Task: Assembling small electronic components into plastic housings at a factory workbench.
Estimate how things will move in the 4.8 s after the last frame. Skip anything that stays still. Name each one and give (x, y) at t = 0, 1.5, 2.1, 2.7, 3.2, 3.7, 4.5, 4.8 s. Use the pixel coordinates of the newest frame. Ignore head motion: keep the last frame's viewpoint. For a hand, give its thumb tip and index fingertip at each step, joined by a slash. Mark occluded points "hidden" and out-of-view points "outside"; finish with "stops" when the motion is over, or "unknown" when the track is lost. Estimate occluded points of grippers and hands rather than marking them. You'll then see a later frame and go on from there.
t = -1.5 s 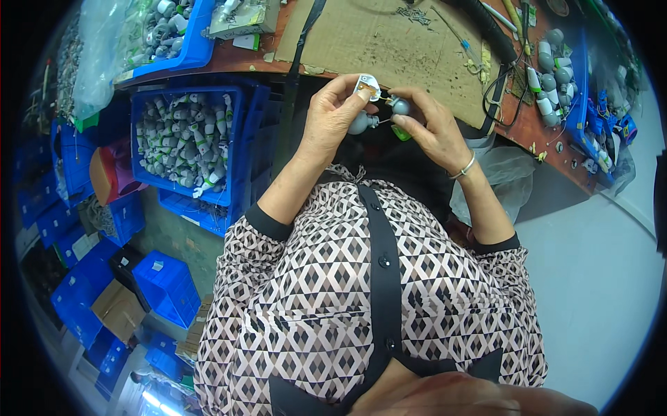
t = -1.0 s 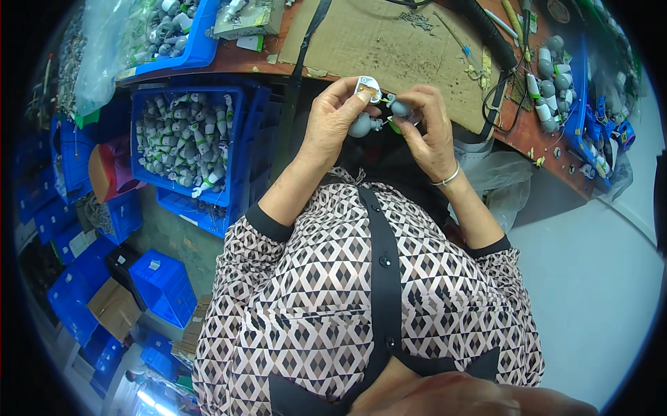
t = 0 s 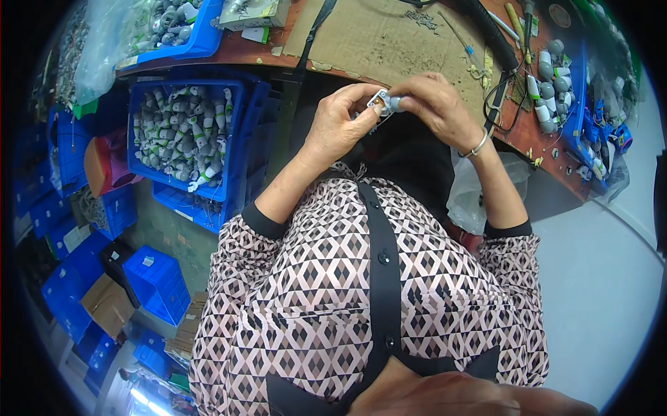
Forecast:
gray and white toy arm assembly with wire: (384, 104) (358, 101) (343, 63) (361, 65) (368, 66) (360, 67) (353, 61) (371, 56)
black electric screwdriver: (486, 29) (486, 29) outside outside outside outside outside outside
left hand: (380, 107)/(382, 93) (378, 81)/(384, 86) (338, 40)/(349, 42) (363, 43)/(369, 47) (371, 45)/(376, 48) (362, 45)/(367, 48) (357, 37)/(363, 38) (372, 33)/(380, 37)
right hand: (401, 102)/(398, 90) (381, 84)/(383, 66) (460, 9)/outside outside outside outside outside unknown

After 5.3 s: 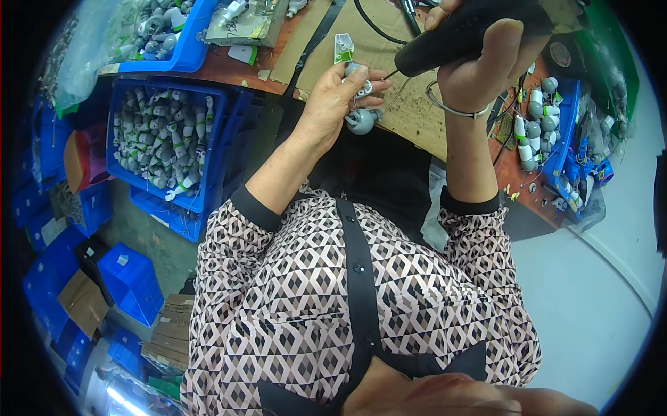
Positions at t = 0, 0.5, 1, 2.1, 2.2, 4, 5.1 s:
black electric screwdriver: (474, 31) (483, 35) (493, 48) (456, 28) (453, 26) (489, 38) (446, 35)
right hand: (530, 23)/outside (535, 37)/outside (575, 94)/(516, 6) outside outside (557, 69)/outside (516, 30)/outside

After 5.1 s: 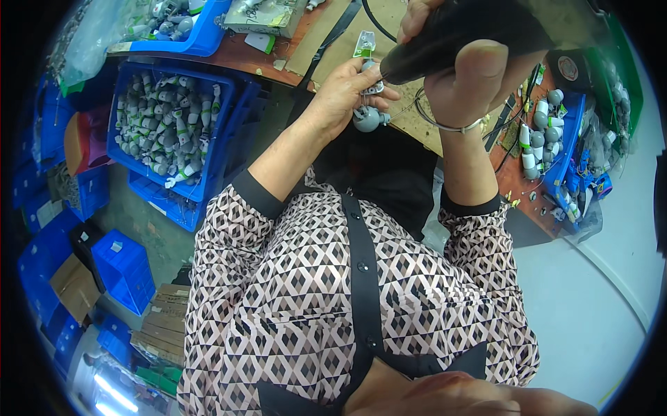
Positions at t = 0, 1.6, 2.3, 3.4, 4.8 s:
black electric screwdriver: (474, 36) (498, 50) (488, 85) (480, 8) (519, 77)
left hand: (379, 64)/(385, 73) (379, 61)/(386, 72) (378, 65)/(384, 71) (360, 49)/(390, 51) (367, 57)/(364, 69)
right hand: (544, 37)/outside (552, 118)/(520, 18) (443, 87)/(422, 31) outside (413, 99)/(400, 87)

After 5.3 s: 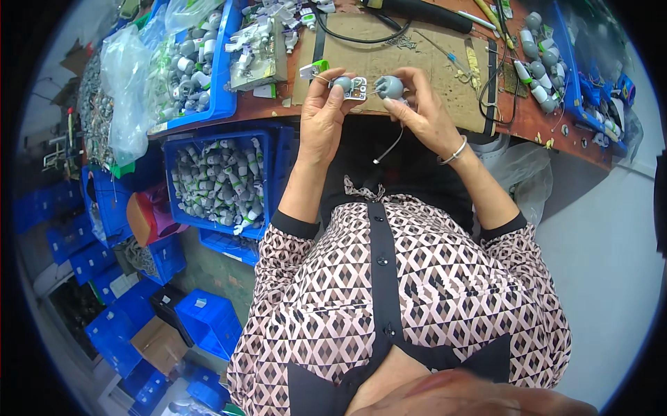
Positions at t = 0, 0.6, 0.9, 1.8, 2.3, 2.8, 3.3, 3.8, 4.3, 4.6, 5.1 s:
gray and white toy arm assembly with wire: (360, 87) (371, 103) (374, 104) (379, 110) (375, 116) (375, 120) (376, 107) (371, 107) (367, 98) (386, 84) (391, 86)
left hand: (339, 86)/(343, 71) (356, 95)/(362, 76) (363, 96)/(370, 80) (369, 97)/(376, 85) unknown
right hand: (391, 100)/(391, 77) (397, 99)/(391, 114) (397, 102)/(389, 113) (399, 109)/(376, 108) (396, 116)/(374, 117) (385, 126)/(367, 124) (395, 104)/(367, 128) (375, 122)/(372, 101) (372, 109)/(366, 102) (403, 97)/(369, 102) (407, 104)/(380, 112)

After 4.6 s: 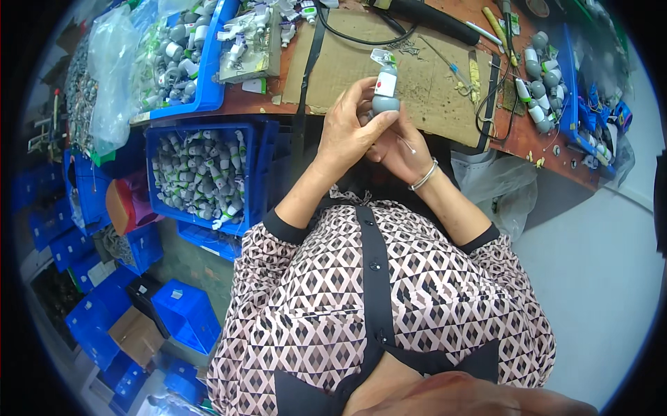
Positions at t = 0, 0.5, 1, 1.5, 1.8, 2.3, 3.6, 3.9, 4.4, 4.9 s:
gray and white toy arm assembly with wire: (386, 87) (390, 91) (377, 90) (362, 85) (362, 85) (366, 87) (357, 88) (356, 92) (370, 101) (348, 72)
thin metal pick with blue band: (446, 61) (446, 61) (446, 61) (458, 49) (419, 93) (408, 99) (407, 95) (404, 97) (403, 87) (440, 53)
left hand: (392, 115)/(374, 85) (394, 120)/(382, 83) (385, 115)/(369, 84) (336, 84)/(360, 77) (337, 84)/(363, 79) (339, 84)/(362, 78) (334, 85)/(359, 79) (332, 86)/(356, 80) (348, 90)/(368, 90) (322, 73)/(345, 64)
right hand: (402, 103)/(366, 105) (405, 110)/(376, 116) (413, 113)/(405, 110) (467, 62)/(471, 58) (439, 103)/(431, 91) (423, 107)/(419, 99) (424, 107)/(419, 96) (414, 108)/(414, 100) (407, 82)/(409, 75) (451, 56)/(456, 53)

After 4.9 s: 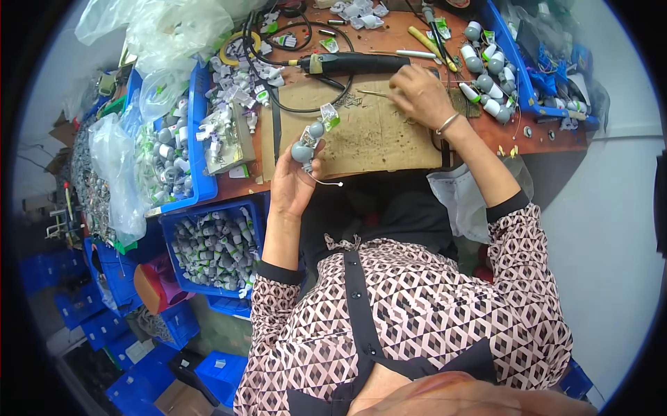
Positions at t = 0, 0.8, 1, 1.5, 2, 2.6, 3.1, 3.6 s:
gray and white toy arm assembly with wire: (310, 139) (317, 143) (316, 145) (320, 153) (325, 154) (325, 153) (325, 155) (340, 177)
white plastic cover shell: hidden hidden (334, 80) (328, 142) (334, 143) (333, 145) (332, 145) (345, 171)
left hand: (288, 147)/(305, 133) (298, 149)/(317, 136) (299, 150)/(317, 139) (305, 148)/(324, 141) (309, 149)/(328, 145) (311, 148)/(329, 149) (317, 155)/(325, 147) (346, 185)/(333, 167)
right hand: (394, 91)/(397, 85) (374, 10)/outside (341, 87)/(329, 69) (335, 146)/(318, 132) (341, 146)/(326, 133) (341, 150)/(325, 138) (339, 151)/(326, 137) (350, 178)/(347, 162)

